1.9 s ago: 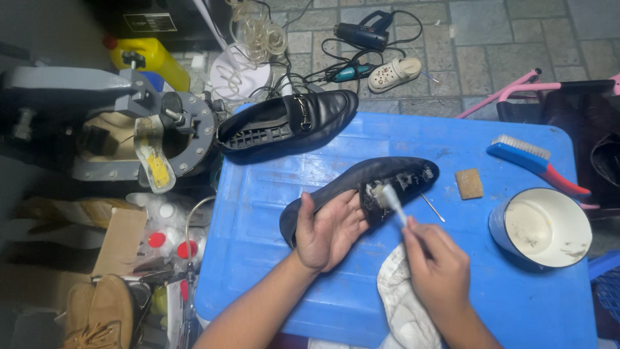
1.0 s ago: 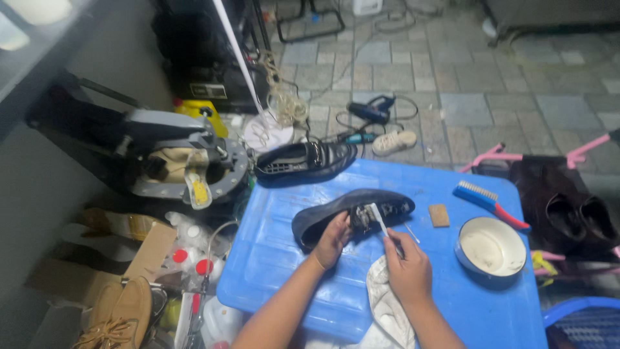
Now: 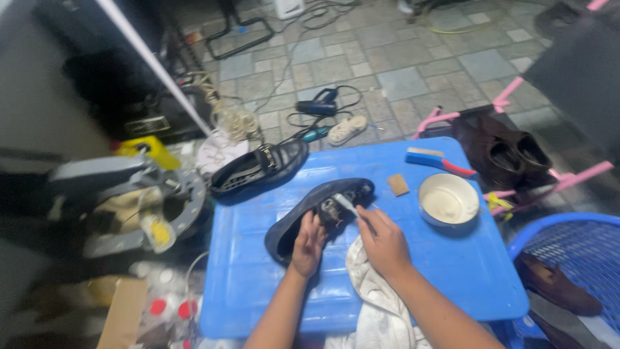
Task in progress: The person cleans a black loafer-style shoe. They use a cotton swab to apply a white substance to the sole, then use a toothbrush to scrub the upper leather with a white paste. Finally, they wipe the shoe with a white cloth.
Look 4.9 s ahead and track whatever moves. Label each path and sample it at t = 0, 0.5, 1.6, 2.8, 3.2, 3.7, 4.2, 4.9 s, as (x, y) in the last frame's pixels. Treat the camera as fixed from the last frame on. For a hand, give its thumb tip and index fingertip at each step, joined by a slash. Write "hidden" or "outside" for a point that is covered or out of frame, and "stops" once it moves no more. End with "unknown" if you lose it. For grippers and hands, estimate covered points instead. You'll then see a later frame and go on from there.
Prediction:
black leather loafer: (318, 211) (309, 212) (313, 217) (311, 211) (310, 210) (306, 206) (305, 207) (304, 212)
white toothbrush: (354, 210) (439, 197) (366, 191) (340, 208) (327, 215) (334, 207) (344, 205) (360, 187)
left hand: (303, 231)/(318, 200) (305, 235)/(310, 198) (312, 238)/(320, 199) (290, 223)/(319, 204) (282, 218)/(322, 198) (281, 213)/(320, 198) (273, 213)/(318, 192) (306, 219)/(317, 211)
right hand: (362, 223)/(361, 211) (455, 200)/(448, 194) (369, 209)/(366, 193) (350, 221)/(344, 207) (344, 224)/(333, 208) (345, 218)/(338, 206) (345, 221)/(339, 210) (362, 199)/(360, 185)

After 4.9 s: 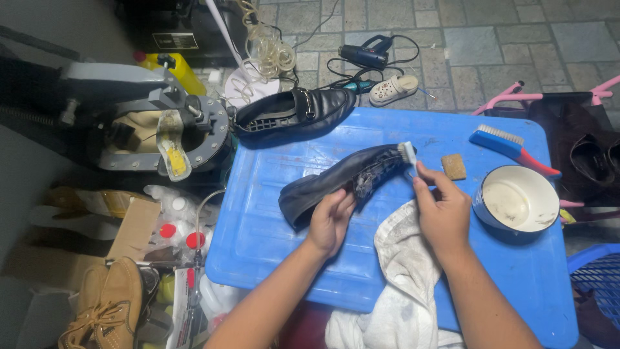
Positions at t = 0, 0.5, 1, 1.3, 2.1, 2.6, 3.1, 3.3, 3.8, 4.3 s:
black leather loafer: (341, 182) (346, 183) (349, 191) (351, 191) (349, 191) (348, 192) (352, 191) (354, 190) (348, 189) (350, 184)
white toothbrush: (415, 169) (422, 169) (403, 179) (405, 180) (391, 180) (375, 193) (513, 200) (511, 197) (429, 177) (370, 187)
left hand: (342, 191)/(355, 185) (328, 165)/(327, 151) (336, 185)/(346, 172) (338, 186)/(349, 177) (336, 181)/(346, 176) (340, 205)/(350, 175) (335, 208)/(344, 172) (334, 201)/(344, 174) (332, 182)/(336, 172) (335, 171)/(330, 172)
right hand: (413, 183)/(415, 167) (423, 184)/(425, 167) (417, 194)/(416, 177) (416, 196)/(416, 178) (396, 206)/(392, 183) (389, 218)/(382, 196) (521, 214)/(516, 200) (518, 212)/(515, 198) (441, 202)/(438, 178) (383, 205)/(374, 181)

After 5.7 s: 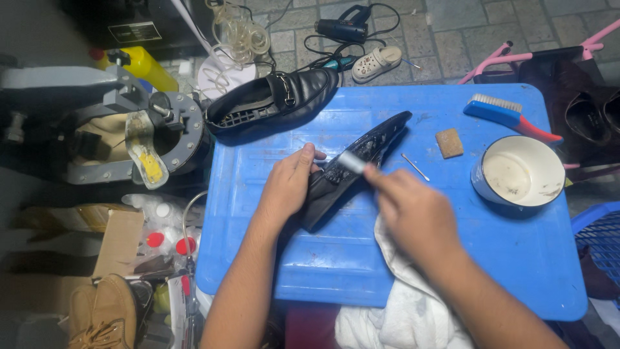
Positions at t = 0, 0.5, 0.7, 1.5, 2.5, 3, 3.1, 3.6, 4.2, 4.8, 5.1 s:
black leather loafer: (349, 169) (345, 166) (346, 163) (349, 165) (357, 161) (375, 153) (376, 157) stops
white toothbrush: (366, 171) (368, 163) (404, 140) (386, 152) (389, 156) (543, 171) (527, 181) (553, 159) (380, 211) (407, 169) (409, 165)
left hand: (308, 145)/(321, 159) (304, 141)/(318, 163) (307, 143)/(316, 164) (306, 143)/(319, 164) (318, 181)/(336, 161) (348, 175)/(354, 151) (350, 179)/(355, 155) (350, 181)/(350, 166) (351, 185)/(350, 174) stops
right hand: (378, 192)/(368, 169) (379, 177)/(373, 159) (401, 160)/(400, 140) (395, 167)/(392, 148) (393, 175)/(389, 157) (552, 184)/(550, 168) (550, 194)/(545, 177) (553, 173)/(558, 156) (396, 213)/(392, 201) (413, 182)/(411, 170) (414, 179)/(416, 170)

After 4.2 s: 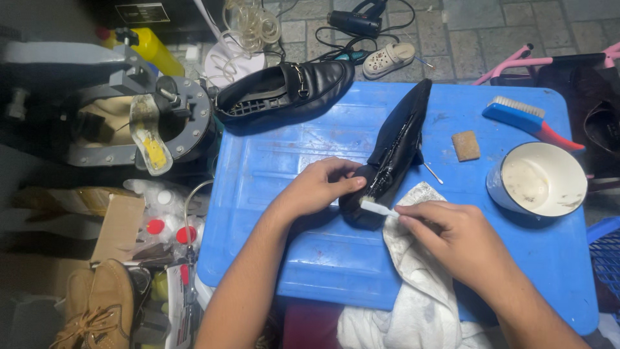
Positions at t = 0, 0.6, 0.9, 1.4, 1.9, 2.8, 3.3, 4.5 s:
black leather loafer: (390, 157) (389, 159) (391, 159) (381, 158) (381, 158) (382, 155) (373, 151) (391, 175)
white toothbrush: (392, 213) (423, 171) (426, 166) (420, 157) (405, 179) (400, 183) (541, 167) (573, 165)
left hand: (363, 184)/(361, 172) (362, 183)/(357, 172) (364, 185)/(359, 171) (352, 177)/(359, 169) (348, 173)/(357, 172) (351, 170)/(355, 166) (336, 168)/(349, 135) (352, 163)/(395, 134)
right hand: (410, 216)/(406, 203) (429, 184)/(427, 172) (431, 181)/(433, 172) (425, 167)/(424, 164) (412, 185)/(412, 182) (405, 190)/(407, 186) (546, 182)/(554, 173) (574, 181)/(579, 169)

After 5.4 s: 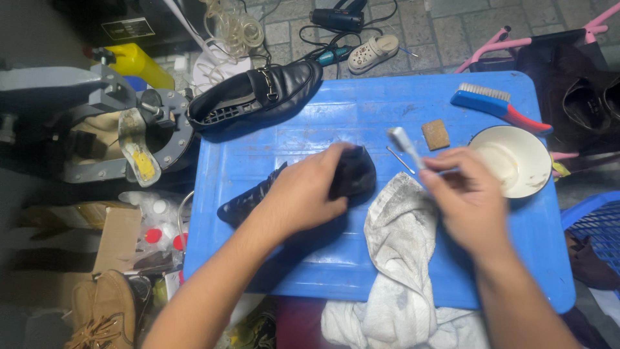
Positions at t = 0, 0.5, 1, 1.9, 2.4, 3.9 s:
white toothbrush: (414, 155) (389, 162) (379, 169) (379, 161) (369, 173) (374, 176)
left hand: (339, 201)/(349, 146) (357, 156)/(350, 151) (345, 144)/(352, 150) (362, 170)/(356, 162) (338, 143)/(343, 154) (342, 147)/(350, 162)
right hand: (428, 174)/(432, 167) (396, 181)/(395, 176) (380, 183)/(383, 178) (383, 175)/(387, 171) (373, 188)/(377, 186) (379, 188)/(385, 187)

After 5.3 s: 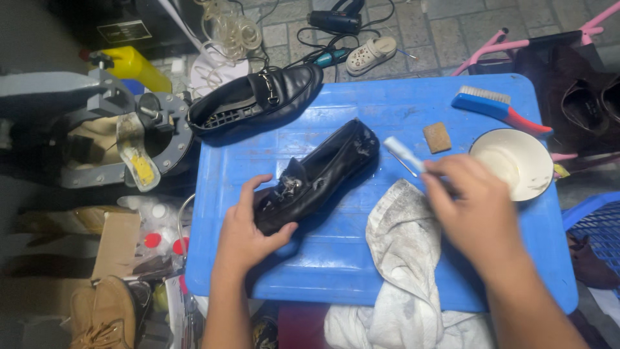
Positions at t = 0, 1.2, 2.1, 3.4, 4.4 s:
white toothbrush: (417, 163) (380, 146) (383, 152) (382, 131) (498, 143)
right hand: (428, 178)/(431, 166) (387, 156)/(391, 148) (387, 167)/(391, 158) (388, 147)/(391, 141) (495, 164)/(502, 156)

